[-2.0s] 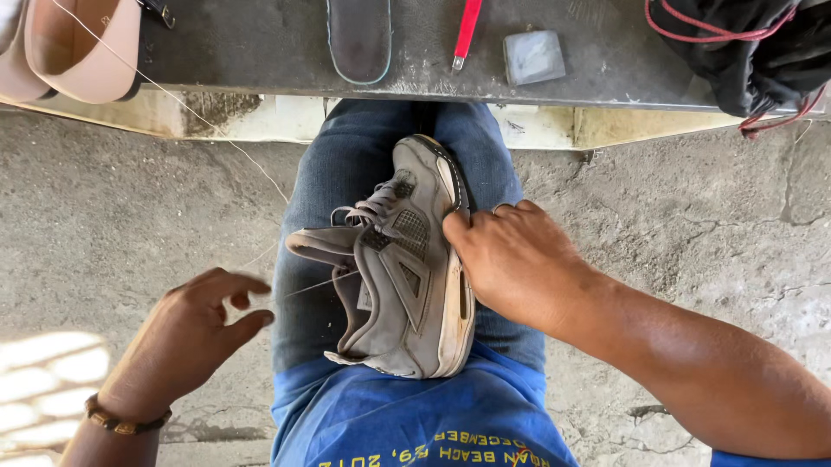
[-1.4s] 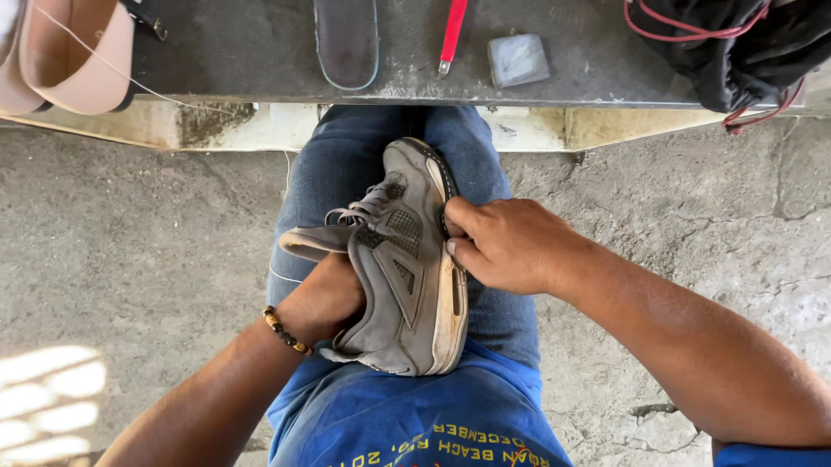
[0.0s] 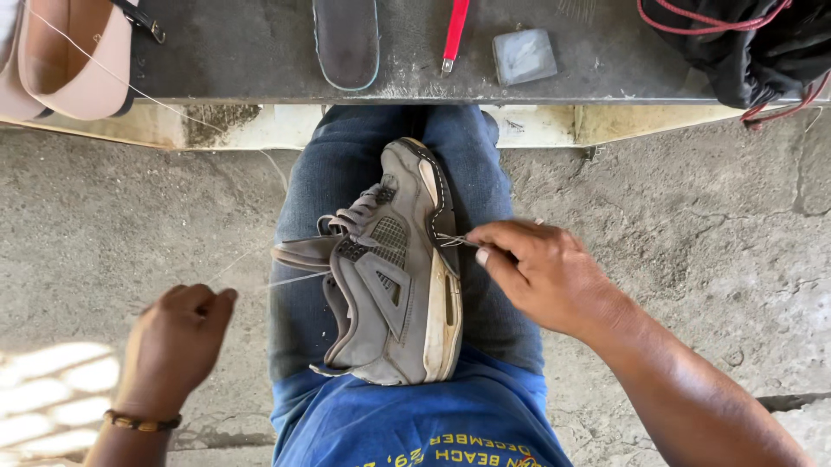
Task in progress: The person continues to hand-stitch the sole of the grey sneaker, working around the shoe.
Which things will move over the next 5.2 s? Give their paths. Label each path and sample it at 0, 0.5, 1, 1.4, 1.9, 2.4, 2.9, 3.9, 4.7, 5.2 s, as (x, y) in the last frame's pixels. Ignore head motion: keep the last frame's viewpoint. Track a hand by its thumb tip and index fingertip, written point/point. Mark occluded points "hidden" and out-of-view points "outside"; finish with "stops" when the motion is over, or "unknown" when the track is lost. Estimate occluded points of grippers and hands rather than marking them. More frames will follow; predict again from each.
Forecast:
stitching awl: (473, 243) (492, 245) (497, 259) (502, 273) (477, 242) (567, 219) (507, 274) (482, 278) (458, 264) (450, 259)
white thread: (292, 279) (463, 246) (565, 230) (457, 250) (454, 249) (481, 229) (467, 242) stops
left hand: (230, 300)/(215, 321) (348, 304)/(338, 304) (294, 347)/(273, 369) (342, 318)/(362, 306) (290, 281)/(237, 318) (359, 301)/(373, 304) (388, 318)/(401, 292) (390, 319)/(403, 291) (391, 324)/(409, 299) (398, 311)/(407, 291)
right hand: (487, 260)/(472, 249) (514, 260)/(495, 257) unknown

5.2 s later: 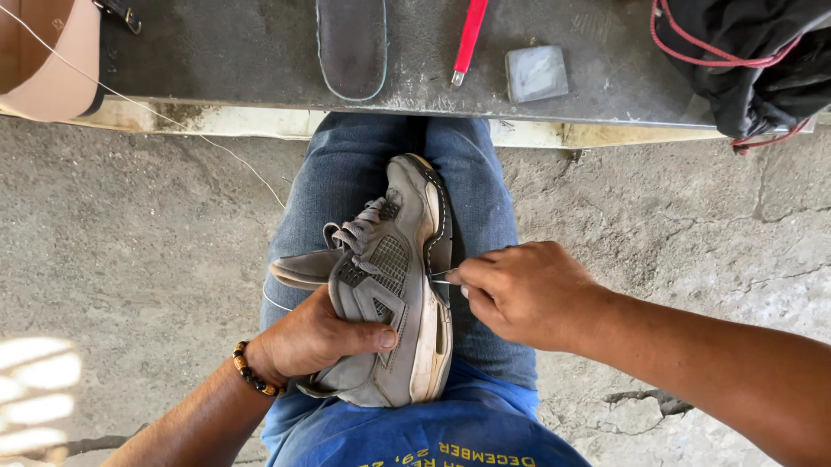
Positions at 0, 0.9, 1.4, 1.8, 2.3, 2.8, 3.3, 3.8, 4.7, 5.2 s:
grey sneaker: (391, 289) (395, 301) (393, 307) (391, 310) (404, 309) (403, 303) (392, 300) (399, 305) (396, 303) (401, 309)
stitching awl: (453, 283) (459, 285) (463, 286) hidden hidden hidden (568, 275) (487, 284) outside (492, 275)
white thread: (444, 272) (291, 306) (312, 308) (309, 379) (281, 306) (490, 266) (499, 278) (463, 285) (662, 283) (478, 298)
left hand: (401, 338)/(409, 316) (236, 337)/(208, 326) (297, 320)/(294, 300) (284, 387)/(303, 376) (348, 316)/(364, 308) (371, 300)/(384, 297) (352, 307)/(354, 311) (271, 327)/(268, 305) (332, 330)/(334, 329) (282, 399)/(287, 410)
right hand: (469, 297)/(468, 294) (468, 295)/(477, 296) (470, 300)/(485, 295) (463, 302)/(476, 293) (466, 305)/(480, 295) (471, 290)/(532, 277) (578, 288)/(552, 320) (499, 298)/(481, 289) outside (483, 301)/(485, 277)

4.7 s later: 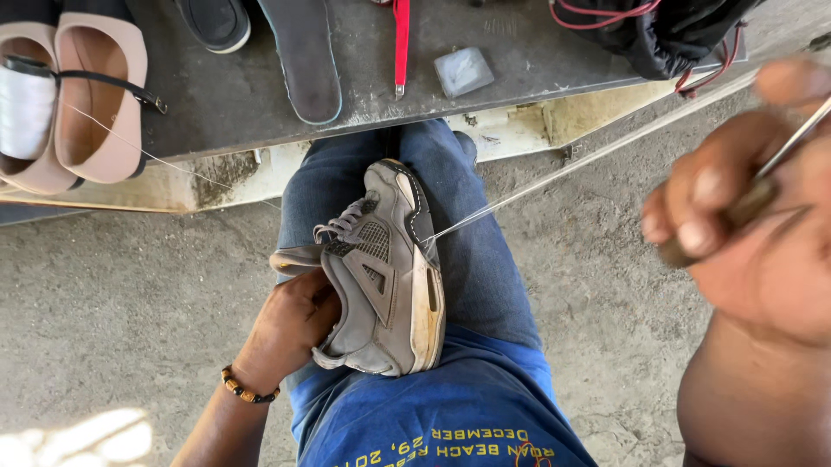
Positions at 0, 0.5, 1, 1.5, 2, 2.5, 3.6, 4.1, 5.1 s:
grey sneaker: (382, 272) (384, 274) (382, 275) (377, 275) (380, 273) (350, 271) (379, 279) stops
stitching awl: (758, 189) (458, 231) (449, 242) (442, 243) (517, 219) (447, 233) (470, 267) (462, 265) (445, 266)
white thread: (558, 173) (437, 240) (432, 248) (431, 253) (457, 233) (412, 249) (453, 239) stops
left hand: (334, 307)/(337, 308) (278, 331)/(285, 344) (326, 307)/(318, 316) (258, 289)/(243, 316) (297, 300)/(306, 299) (331, 329)/(345, 298) (382, 305)/(396, 276) (388, 305)/(398, 285) (392, 322)/(400, 277)
right hand: (803, 174)/(738, 137) (455, 254)/(453, 235) (424, 282)/(461, 269) (417, 283)/(455, 278) (506, 222)/(497, 213) (442, 265)/(432, 259) (480, 289)/(457, 262) (474, 283)/(452, 262) (478, 284)/(458, 269)

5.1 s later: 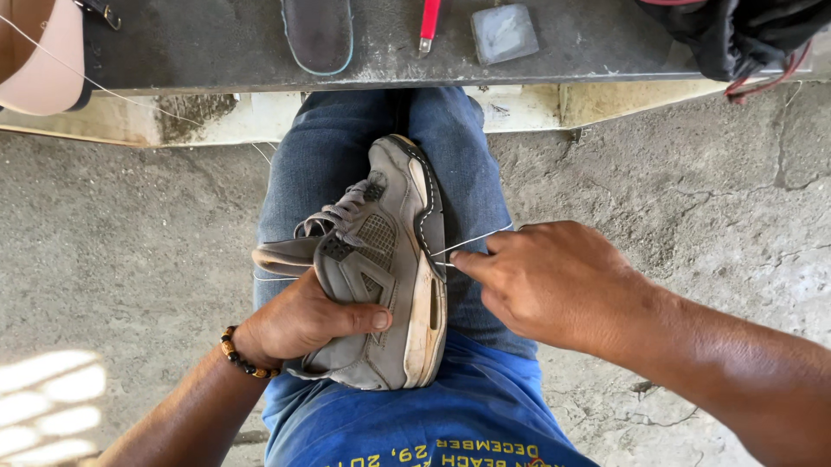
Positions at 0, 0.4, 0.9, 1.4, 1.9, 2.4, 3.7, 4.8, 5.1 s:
grey sneaker: (380, 272) (378, 265) (381, 270) (379, 271) (378, 259) (374, 247) (391, 273) (377, 275) (377, 275)
stitching awl: (451, 265) (444, 261) (452, 267) (443, 267) (465, 255) (449, 254) (470, 255) stops
white thread: (470, 241) (470, 241) (470, 241) (470, 241) (470, 241) (470, 241) (457, 246) (438, 247) (440, 257)
left hand: (388, 326)/(398, 271) (386, 321)/(399, 278) (394, 321)/(404, 293) (395, 322)/(407, 277) (387, 312)/(399, 287) (385, 303)/(401, 279) (386, 282)/(399, 296) (220, 284)/(194, 327) (277, 292)/(268, 281)
right hand: (487, 291)/(464, 268) (481, 277)/(451, 265) (494, 286)/(452, 266) (474, 285)/(442, 264) (474, 265)/(459, 268) (455, 278)/(468, 273) (451, 275)/(480, 257) (478, 270)/(459, 258) (476, 262)/(459, 255)

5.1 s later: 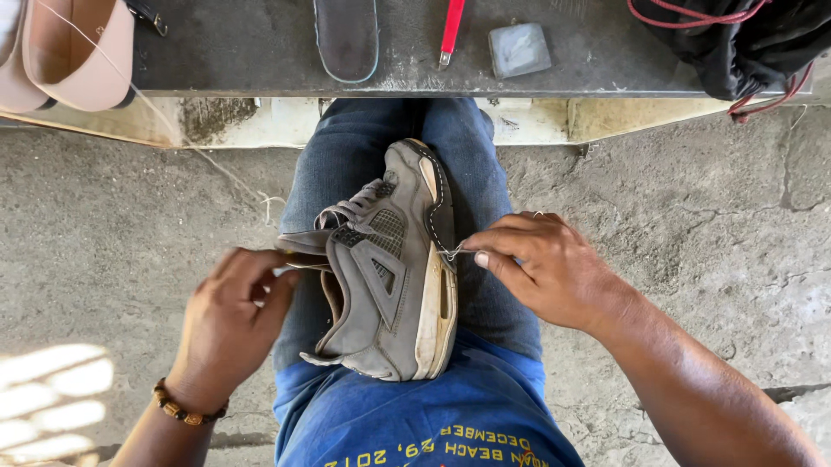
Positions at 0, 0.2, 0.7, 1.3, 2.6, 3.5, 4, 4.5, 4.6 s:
stitching awl: (473, 252) (483, 247) (488, 255) (475, 242) (477, 241) (537, 289) (478, 272) stops
white thread: (451, 253) (457, 249) (467, 241) (454, 245) (504, 232) (477, 251) stops
left hand: (294, 282)/(287, 272) (324, 291)/(322, 291) (346, 296)/(331, 293) (347, 297)/(327, 295) (321, 294)/(305, 304) (389, 317)/(400, 311) (377, 325)/(389, 309) stops
right hand: (484, 259)/(468, 252) (504, 258)/(486, 255) (506, 272)/(491, 261) (495, 248)/(480, 247) (434, 290)/(476, 280) (551, 306)/(538, 271) (495, 298)/(473, 267) (504, 300)/(476, 274) (506, 299)/(478, 274)

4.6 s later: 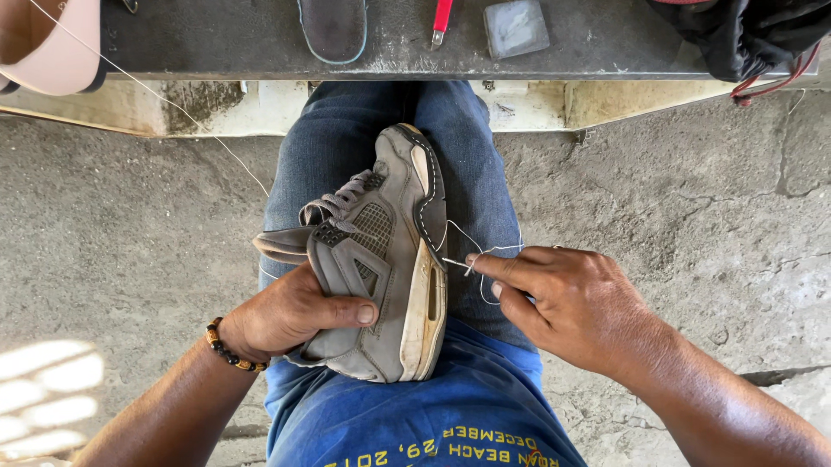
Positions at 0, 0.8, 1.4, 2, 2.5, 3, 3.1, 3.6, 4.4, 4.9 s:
stitching awl: (473, 269) (446, 262) (449, 266) (462, 258) (466, 256) (455, 266) (456, 259) (473, 259) (515, 286) (464, 248)
white thread: (478, 246) (478, 246) (478, 246) (236, 278) (312, 259) (451, 241) (271, 251) (463, 248) (468, 256) (465, 255)
left hand: (373, 322)/(381, 307) (381, 314)/(397, 283) (381, 312)/(395, 284) (268, 318)/(269, 282) (297, 289)/(292, 270) (327, 302)/(338, 296) (353, 285)/(352, 284) (378, 271)/(387, 283) (275, 278)/(273, 295) (288, 293)/(294, 285)
right hand: (503, 293)/(474, 268) (479, 277)/(453, 265) (464, 278)/(459, 275) (459, 276)/(463, 264) (470, 270)/(472, 265) (464, 284)/(475, 283) (466, 288)/(473, 282) (448, 291)/(500, 274) (518, 291)/(518, 313) (489, 261)/(471, 249)

